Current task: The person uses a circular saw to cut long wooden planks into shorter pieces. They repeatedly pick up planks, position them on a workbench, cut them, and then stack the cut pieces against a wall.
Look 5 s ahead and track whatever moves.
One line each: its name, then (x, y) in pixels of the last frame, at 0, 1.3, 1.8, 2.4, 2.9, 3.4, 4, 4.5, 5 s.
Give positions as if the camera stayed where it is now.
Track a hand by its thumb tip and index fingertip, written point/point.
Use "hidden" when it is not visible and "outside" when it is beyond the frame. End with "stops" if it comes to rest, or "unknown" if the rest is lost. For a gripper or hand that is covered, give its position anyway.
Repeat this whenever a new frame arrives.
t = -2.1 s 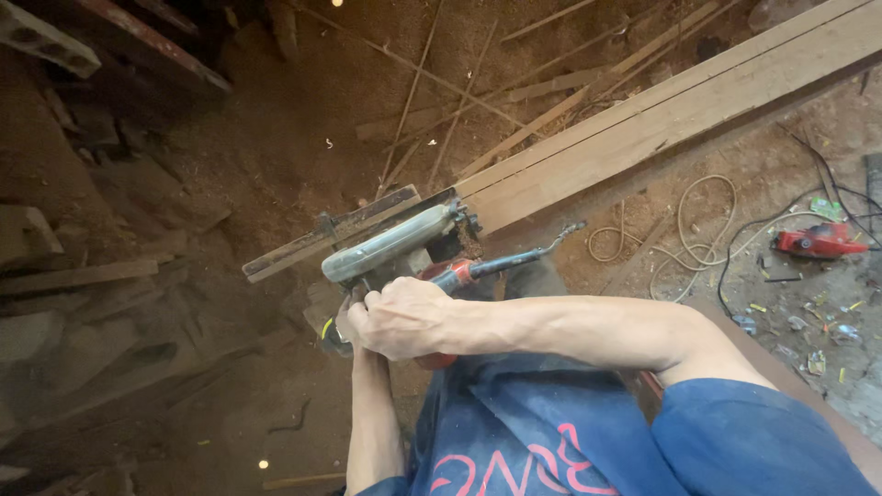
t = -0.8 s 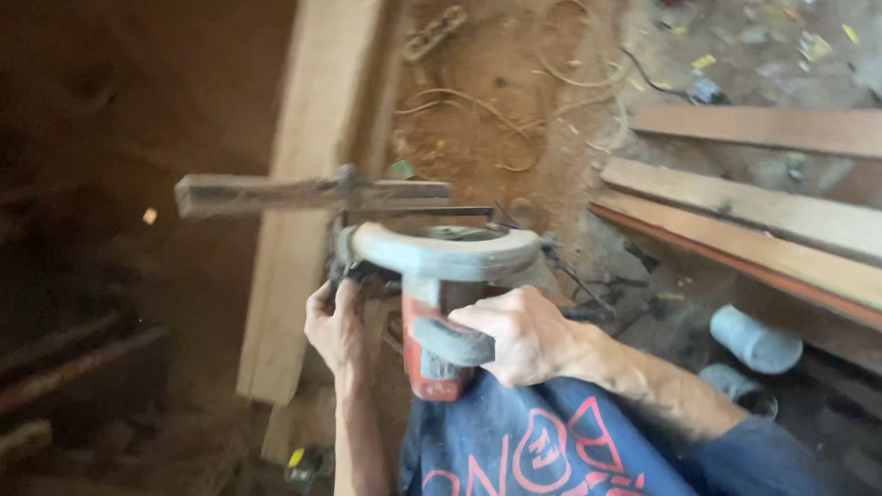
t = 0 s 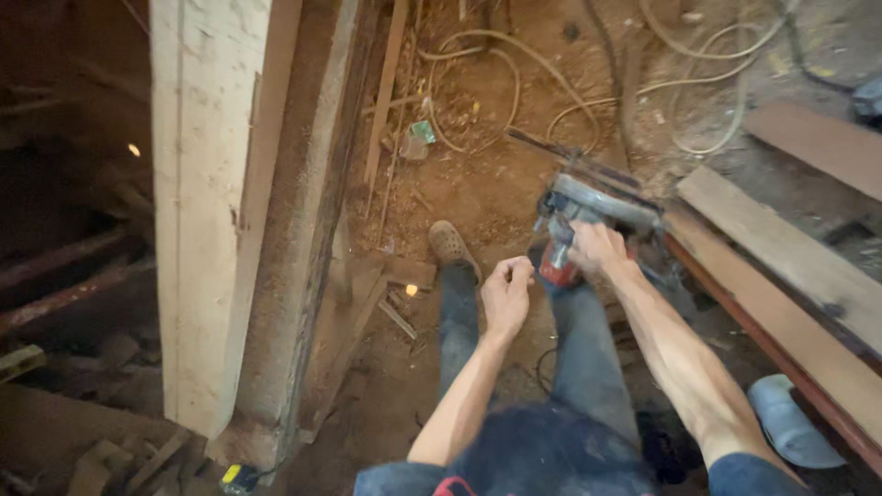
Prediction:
circular saw with red motor and wooden guide fence: (590, 220) (512, 153) (512, 153) (512, 153) (512, 153) (512, 153) hidden hidden hidden
long pale yellow wooden plank: (214, 165) (216, 126) (416, 17) (688, 401) (656, 425) hidden hidden hidden hidden
left hand: (523, 263)/(526, 264) (236, 366)/(155, 314) (445, 336)/(391, 257) (580, 241)/(622, 256) (583, 271)/(641, 243) (783, 415)/(800, 420) outside outside outside
right hand: (574, 251)/(572, 233) (279, 315)/(312, 260) (417, 330)/(434, 280) outside outside unknown

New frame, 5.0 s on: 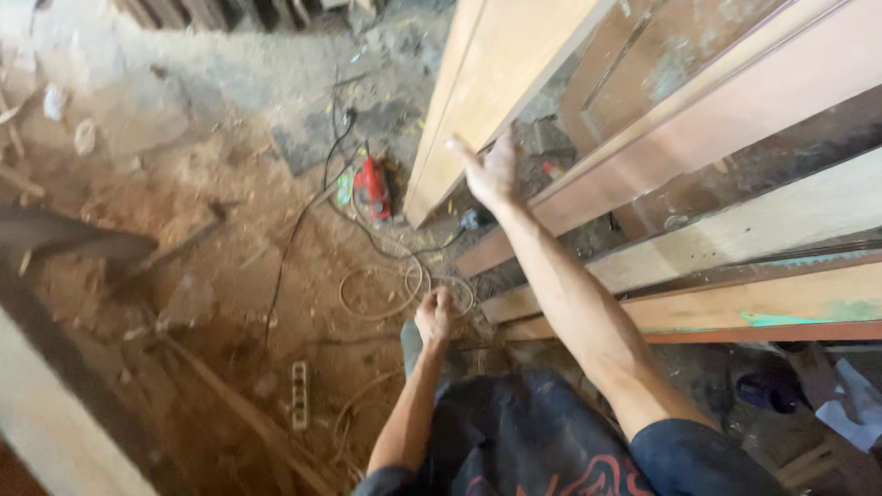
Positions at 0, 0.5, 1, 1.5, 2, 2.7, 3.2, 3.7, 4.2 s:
long pale yellow wooden plank: (489, 90) outside outside outside outside outside outside hidden hidden
long pinkish wooden plank with a knot hole: (675, 149) (675, 149) (675, 149) (675, 149) (819, 66) (700, 57) (430, 51) (102, 76) outside
left hand: (443, 289)/(444, 292) (450, 155)/(396, 117) (528, 100)/(510, 39) (560, 177)/(564, 144) (676, 133)/(691, 65) (593, 120)/(591, 125) (414, 114)/(430, 115) (155, 190)/(158, 176) (180, 453)/(188, 436)
right hand: (453, 142)/(485, 112) (424, 124)/(443, 98) (537, 36)/outside (641, 14)/(670, 12) (777, 91)/(788, 106) (632, 122)/(632, 118) (444, 136)/(472, 113) (232, 193)/(231, 163) outside/(21, 491)

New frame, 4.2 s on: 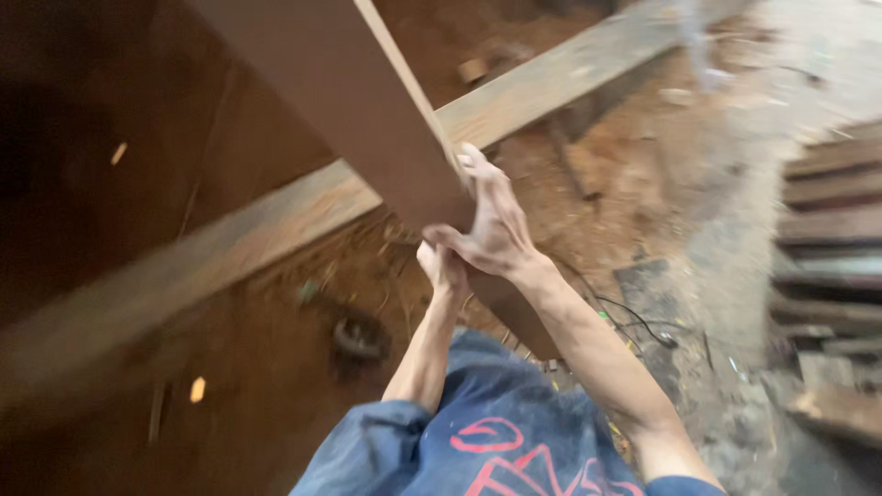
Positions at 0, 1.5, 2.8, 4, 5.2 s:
long pinkish wooden plank with a knot hole: (400, 158) (382, 173) (493, 108) (439, 143) (461, 128)
metal try square with red handle: (696, 41) (696, 41) (599, 156) (549, 32) (549, 32)
left hand: (444, 228)/(448, 220) (364, 194)/(320, 221) (621, 160)/(613, 157) (583, 88)/(562, 115) (562, 185)/(552, 194)
right hand: (442, 238)/(480, 170) (464, 159)/(434, 123) (599, 202)/(607, 208) (615, 105)/(577, 66) (590, 88)/(567, 63)

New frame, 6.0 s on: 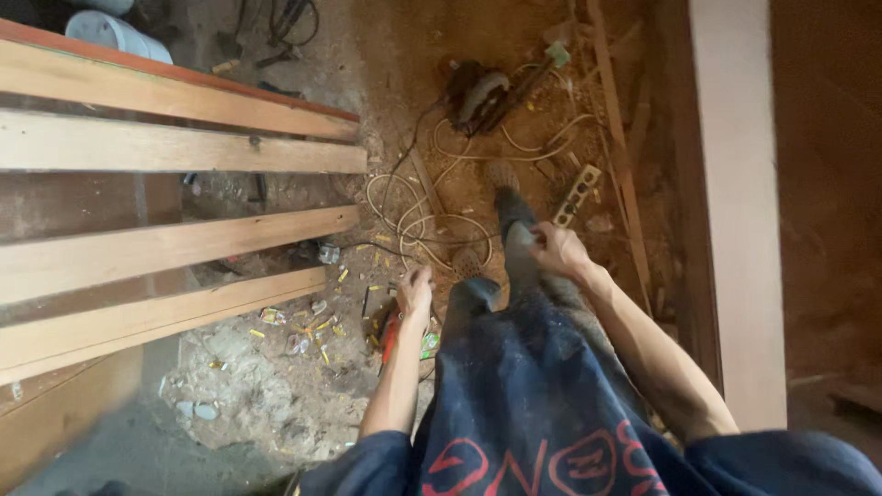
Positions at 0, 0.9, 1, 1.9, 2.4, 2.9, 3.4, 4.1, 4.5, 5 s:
circular saw with red motor and wooden guide fence: (481, 99) (479, 78) (485, 79) (542, 293) outside outside outside (864, 448) (849, 430) (853, 486)
left hand: (427, 265)/(427, 264) (462, 228)/(467, 234) (461, 231)/(464, 239) (394, 282)/(392, 272) (492, 339)/(489, 331) (634, 455)/(630, 435) (565, 351)/(560, 338) (557, 335)/(552, 324) (525, 339)/(522, 329) (518, 353)/(512, 340)
right hand: (529, 243)/(534, 225) (459, 74)/(479, 77) (467, 82)/(484, 83) (532, 333)/(527, 305) outside outside outside (856, 470)/(853, 459) (827, 441)/(828, 441) outside/(830, 484)

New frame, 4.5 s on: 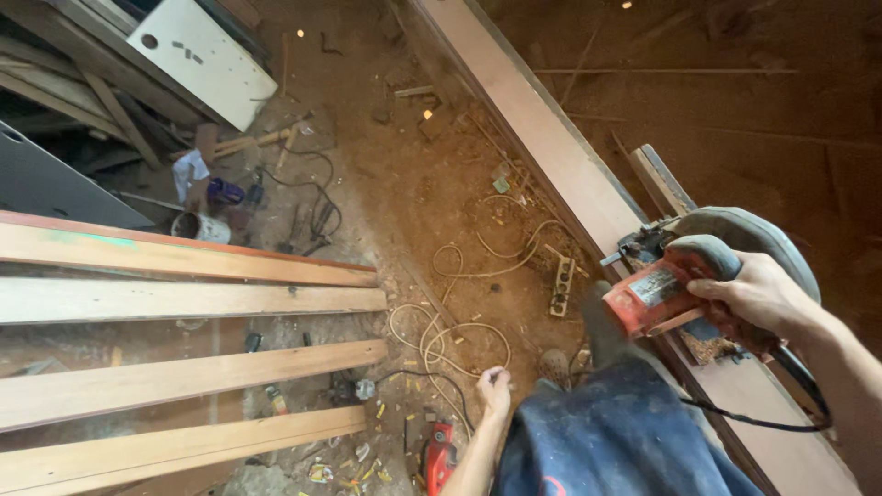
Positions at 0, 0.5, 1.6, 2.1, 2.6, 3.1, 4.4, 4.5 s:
circular saw with red motor and wooden guide fence: (703, 271) (736, 314) outside outside outside (756, 436) (683, 320) (688, 329)
left hand: (507, 359)/(505, 354) (503, 372)/(498, 365) outside (771, 488)/(738, 475) (731, 440)/(697, 423) (680, 366)/(646, 342) (616, 267)/(601, 271) (618, 277)/(601, 279)
right hand: (689, 285)/(698, 288) (721, 328)/(724, 324) outside outside outside outside/(786, 484) (699, 348)/(700, 339) (699, 349)/(700, 339)

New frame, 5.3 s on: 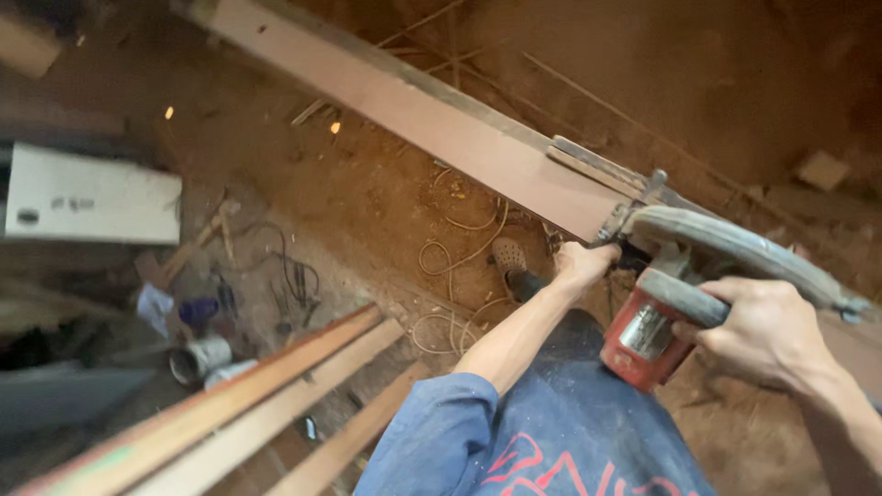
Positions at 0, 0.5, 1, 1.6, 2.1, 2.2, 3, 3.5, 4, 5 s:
circular saw with red motor and wooden guide fence: (696, 276) (620, 260) (547, 220) (523, 215) (479, 190) (472, 186) (394, 138) (378, 114) (387, 117) (371, 117)
left hand: (616, 253)/(594, 259) (559, 236)/(549, 248) (500, 204)/(500, 212) (480, 197)/(478, 210) (450, 176)/(445, 192) (442, 172)/(437, 190) (376, 136)/(382, 147) (361, 112)/(364, 126) (369, 119)/(369, 133) (357, 117)/(361, 137)
right hand: (675, 331)/(687, 299) (604, 299)/(601, 271) (523, 256)/(525, 239) (491, 244)/(496, 226) (443, 207)/(449, 191) (433, 201)/(440, 185) (338, 149)/(350, 140) (316, 117)/(328, 111) (314, 111)/(318, 98) (303, 105)/(309, 98)

